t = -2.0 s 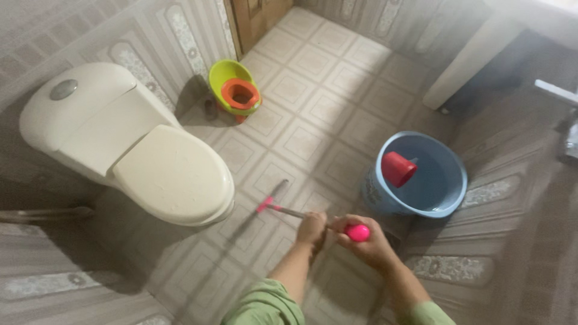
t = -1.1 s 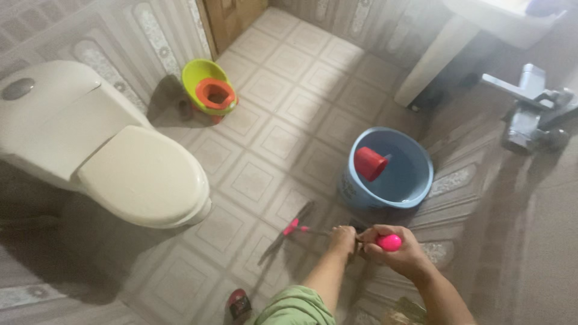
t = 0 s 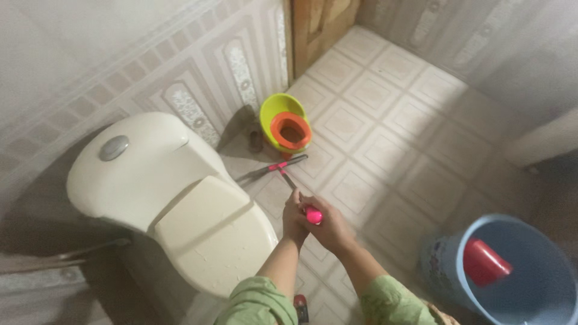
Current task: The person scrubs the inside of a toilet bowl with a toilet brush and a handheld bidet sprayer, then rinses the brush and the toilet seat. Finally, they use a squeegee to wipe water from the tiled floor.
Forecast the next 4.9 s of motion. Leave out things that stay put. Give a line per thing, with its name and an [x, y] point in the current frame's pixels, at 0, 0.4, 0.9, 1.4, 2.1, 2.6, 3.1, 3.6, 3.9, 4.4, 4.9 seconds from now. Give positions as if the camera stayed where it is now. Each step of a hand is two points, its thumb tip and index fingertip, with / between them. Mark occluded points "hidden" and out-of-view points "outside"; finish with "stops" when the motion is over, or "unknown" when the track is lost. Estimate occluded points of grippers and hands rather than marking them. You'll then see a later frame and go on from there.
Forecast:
floor squeegee with pink grip: [290, 183] [270, 185] [278, 203] [294, 314] outside [134, 323] outside outside outside outside outside
left hand: [314, 204]/[304, 198] [287, 202]/[271, 195] [285, 244]/[283, 240] outside outside outside outside outside outside outside outside
right hand: [301, 219]/[302, 204] [281, 189]/[277, 192] [279, 229]/[287, 226] outside outside [172, 318]/[171, 321] outside outside outside outside outside

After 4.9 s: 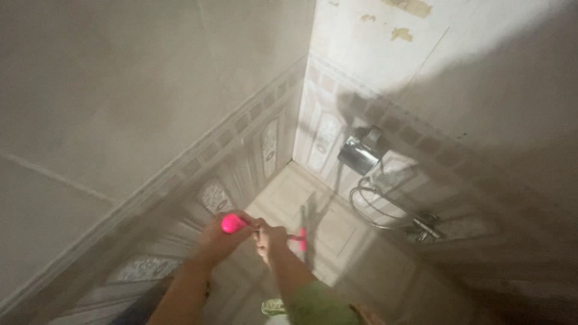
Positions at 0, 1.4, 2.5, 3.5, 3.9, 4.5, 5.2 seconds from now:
floor squeegee with pink grip: [289, 237] [310, 185] [213, 258] [203, 277] [188, 235] [299, 196] [293, 207]
left hand: [253, 229]/[254, 227] [284, 186]/[282, 183] [147, 300]/[152, 295] [163, 259]/[163, 255] [170, 233]/[170, 232] [279, 209]/[277, 205] [256, 237]/[258, 233]
right hand: [257, 223]/[258, 233] [277, 185]/[280, 195] [179, 273]/[187, 280] [194, 249]/[188, 255] [198, 218]/[190, 222] [284, 210]/[282, 200] [262, 226]/[269, 227]

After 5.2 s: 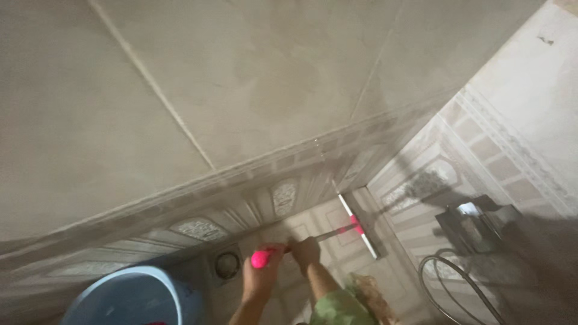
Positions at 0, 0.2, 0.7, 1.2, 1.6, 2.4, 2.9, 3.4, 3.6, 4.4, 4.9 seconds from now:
floor squeegee with pink grip: [325, 236] [280, 247] [200, 270] [240, 296] outside outside [219, 323] [208, 305] [243, 288] [349, 217] [326, 230]
left hand: [278, 251]/[282, 247] [216, 269]/[221, 265] [121, 307]/[126, 297] [155, 324]/[166, 303] outside outside outside outside outside/[217, 323] [334, 235]/[334, 225] [295, 250]/[296, 247]
right hand: [289, 240]/[295, 243] [241, 249]/[248, 257] [159, 278]/[160, 284] outside outside outside outside [223, 315]/[212, 315] [252, 285]/[237, 281] [345, 219]/[336, 218] [302, 240]/[297, 246]

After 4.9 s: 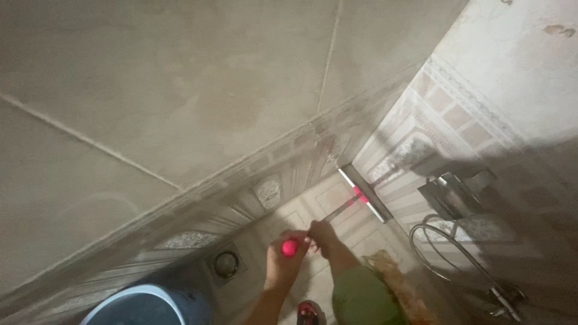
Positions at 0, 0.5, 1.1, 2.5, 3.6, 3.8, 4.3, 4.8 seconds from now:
floor squeegee with pink grip: [334, 214] [262, 254] [178, 289] [418, 196] [374, 195] [374, 195] hidden hidden
left hand: [306, 241]/[306, 237] [207, 306]/[203, 304] outside [370, 228]/[363, 203] [224, 308]/[214, 283] outside outside outside
right hand: [311, 227]/[308, 234] [224, 284]/[222, 291] [140, 309]/[139, 323] [447, 165]/[443, 171] [310, 193]/[313, 185] [193, 276]/[207, 245] outside outside

